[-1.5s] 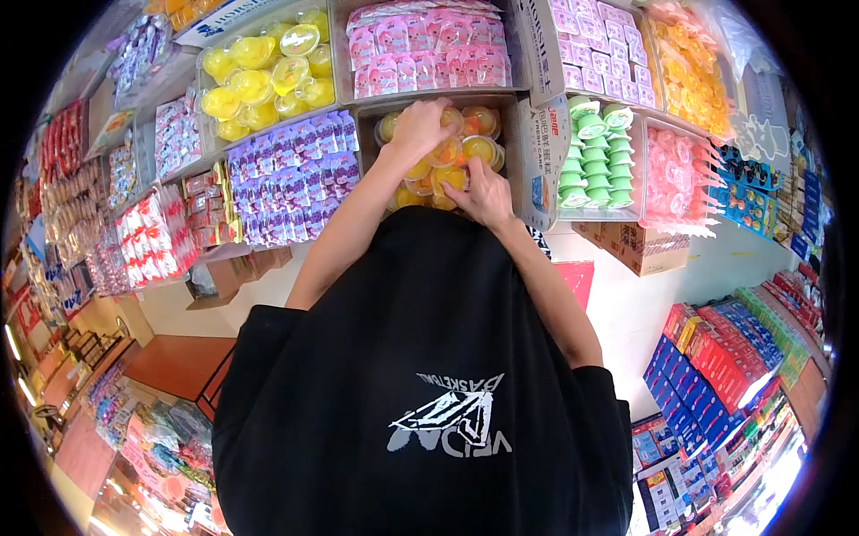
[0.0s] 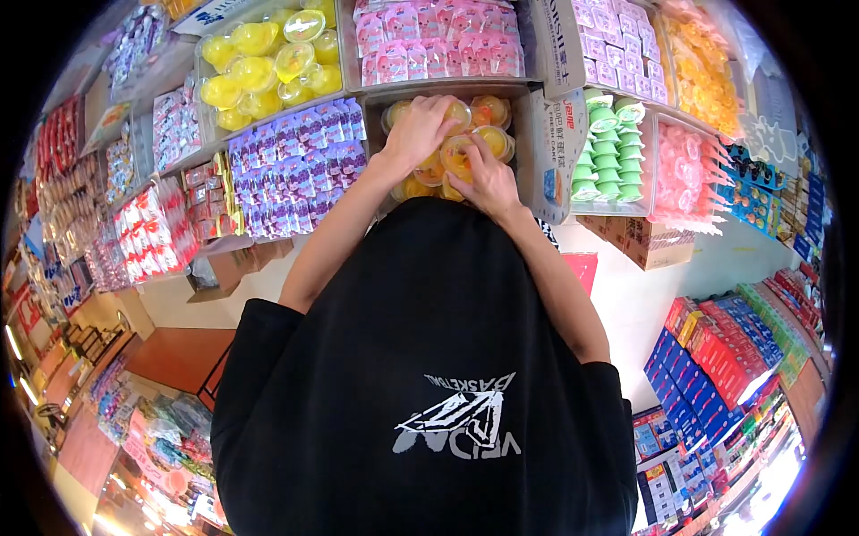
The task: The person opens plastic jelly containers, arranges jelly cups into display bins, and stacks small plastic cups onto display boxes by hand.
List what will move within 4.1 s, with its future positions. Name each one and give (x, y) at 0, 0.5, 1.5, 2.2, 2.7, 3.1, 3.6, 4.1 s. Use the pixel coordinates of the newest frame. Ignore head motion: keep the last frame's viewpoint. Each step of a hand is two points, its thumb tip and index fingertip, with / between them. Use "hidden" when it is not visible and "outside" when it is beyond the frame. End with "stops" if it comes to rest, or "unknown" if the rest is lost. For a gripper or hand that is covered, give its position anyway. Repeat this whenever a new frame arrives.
left hand: (457, 120)/(453, 98) (457, 136)/(461, 112) (421, 205)/(417, 189) (446, 253)/(439, 259) (470, 286)/(452, 276) (488, 313)/(475, 300) (516, 332)/(505, 315) (569, 299)/(560, 286)
right hand: (451, 175)/(465, 148) (465, 171)/(479, 150) (472, 220)/(483, 190) (500, 268)/(510, 251) (516, 363)/(528, 357) (501, 391)/(508, 386) (508, 388)/(513, 384) (558, 379)/(560, 377)

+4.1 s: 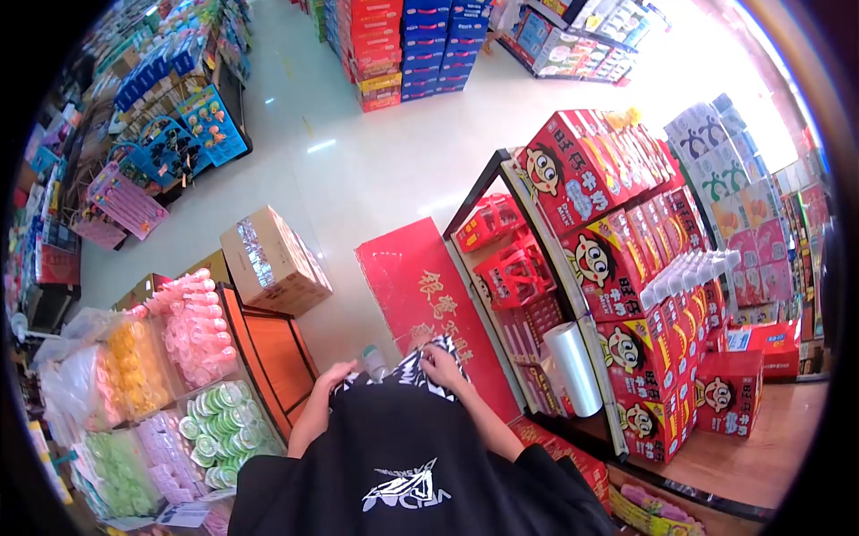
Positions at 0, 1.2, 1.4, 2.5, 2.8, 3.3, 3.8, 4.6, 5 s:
orange fruit jelly cup: hidden (620, 119) (620, 119) (619, 109) (562, 125) (447, 205) (367, 291) (353, 397) (358, 413)
left hand: (354, 357)/(353, 360) (614, 136)/(609, 120) (618, 135)/(610, 107) (619, 120)/(614, 103) (559, 139)/(556, 115) (457, 216)/(437, 187) (385, 299)/(349, 284) (369, 397)/(333, 403) (374, 411)/(345, 420)
right hand: (420, 361)/(421, 352) (625, 146)/(634, 140) (619, 144)/(631, 135) (618, 122)/(633, 108) (562, 138)/(564, 104) (465, 216)/(453, 188) (389, 292)/(356, 265) (366, 384)/(339, 367) (373, 400)/(345, 392)

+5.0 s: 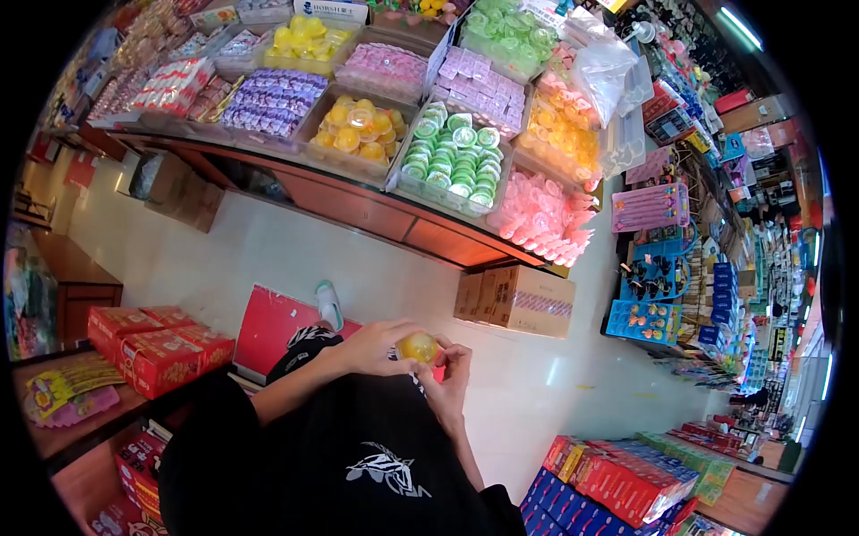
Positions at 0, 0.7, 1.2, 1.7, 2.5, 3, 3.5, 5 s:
orange fruit jelly cup: (419, 348) (289, 245) (263, 219) (275, 191) (317, 133) (332, 125) (331, 135) (332, 126)
left hand: (414, 368)/(423, 335) (284, 256)/(291, 229) (260, 230)/(266, 205) (270, 197)/(278, 178) (315, 142)/(322, 127) (331, 131)/(336, 123) (328, 130)/(327, 137) (325, 133)/(329, 130)
right hand: (416, 365)/(441, 352) (297, 263)/(314, 247) (266, 230)/(284, 215) (281, 203)/(298, 191) (318, 139)/(334, 131) (332, 129)/(349, 126) (327, 138)/(339, 133) (321, 135)/(337, 123)

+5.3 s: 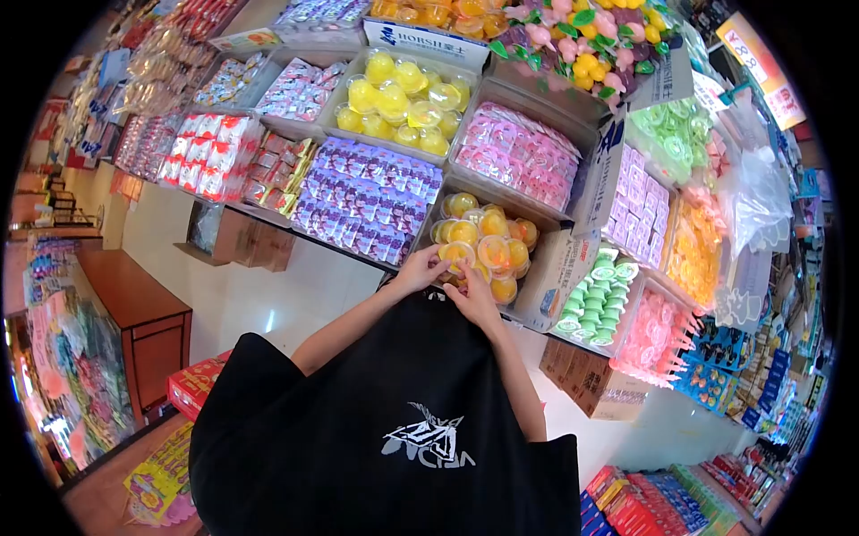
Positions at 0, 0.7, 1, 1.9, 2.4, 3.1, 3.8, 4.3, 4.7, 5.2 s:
orange fruit jelly cup: (456, 256) (459, 256) (476, 245) (476, 245) (476, 245) (476, 245) (476, 245) (476, 245) hidden hidden
left hand: (449, 263)/(450, 251) (442, 266)/(436, 251) (435, 272)/(431, 257) (362, 342)/(367, 333) (348, 376)/(353, 368) (381, 401)/(386, 395) (464, 478)/(469, 471) (488, 508)/(492, 504) (488, 512)/(492, 507) (515, 535)/(516, 532)
right hand: (445, 287)/(458, 260) (446, 292)/(453, 270) (436, 301)/(441, 283) (360, 355)/(362, 337) (342, 387)/(344, 369) (368, 415)/(373, 396) (466, 480)/(468, 472) (489, 510)/(490, 505) (482, 518)/(484, 513) outside

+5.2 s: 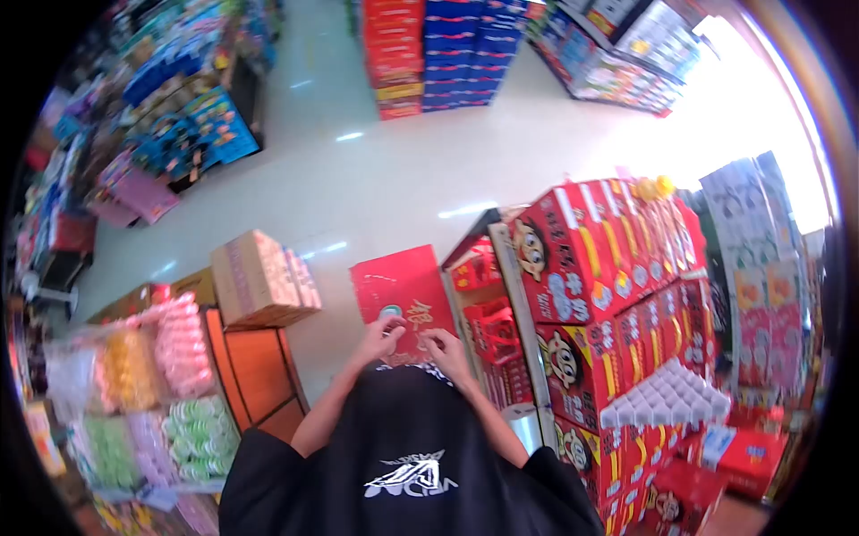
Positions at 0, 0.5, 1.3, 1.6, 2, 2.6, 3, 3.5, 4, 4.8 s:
yellow fruit jelly cup: (663, 186) (663, 186) (663, 186) (663, 186) (665, 182) (671, 186) (673, 188) (675, 186) (676, 189) (679, 194)
left hand: (402, 329)/(403, 323) (433, 272)/(436, 267) (659, 209)/(635, 165) (668, 196)/(654, 163) (667, 184)/(660, 172) (669, 189)/(671, 173) (674, 200)/(678, 175) (681, 197)/(677, 174) (681, 197)/(679, 179) (688, 213)/(693, 178)
right hand: (426, 339)/(423, 334) (501, 281)/(499, 279) (651, 210)/(672, 229) (687, 206)/(688, 217) (679, 188)/(677, 187) (672, 181)/(685, 187) (675, 180)/(695, 190) (686, 199)/(702, 186) (682, 201)/(697, 185) (683, 213)/(704, 193)

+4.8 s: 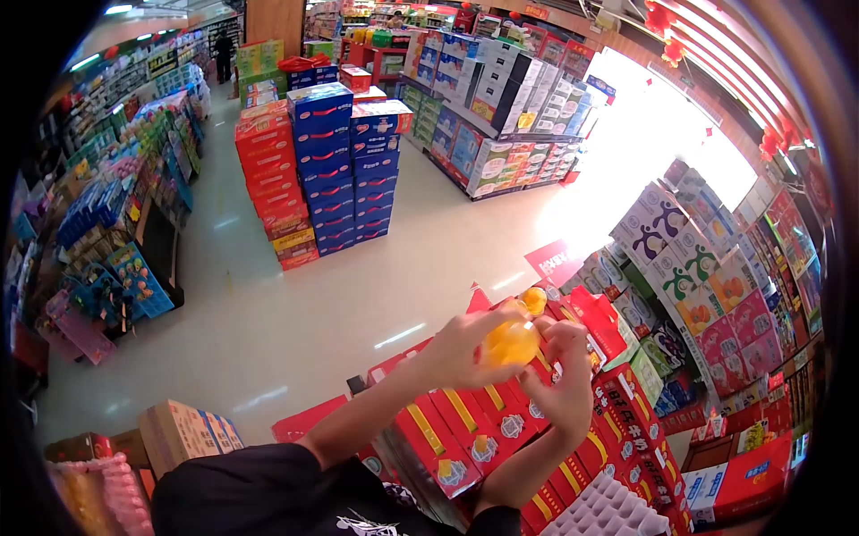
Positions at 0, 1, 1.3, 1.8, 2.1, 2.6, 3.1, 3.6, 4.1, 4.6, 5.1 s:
yellow fruit jelly cup: (510, 343) (295, 471) (293, 476) (281, 489) (262, 515) outside outside outside outside outside hidden
left hand: (521, 372)/(525, 317) (308, 509)/(283, 453) (304, 513)/(281, 457) (301, 518)/(267, 463) outside/(247, 502) outside outside outside unknown
right hand: (518, 369)/(547, 331) (315, 494)/(282, 457) (310, 498)/(279, 445) (304, 499)/(273, 469) (287, 523)/(254, 503) outside outside outside outside unknown

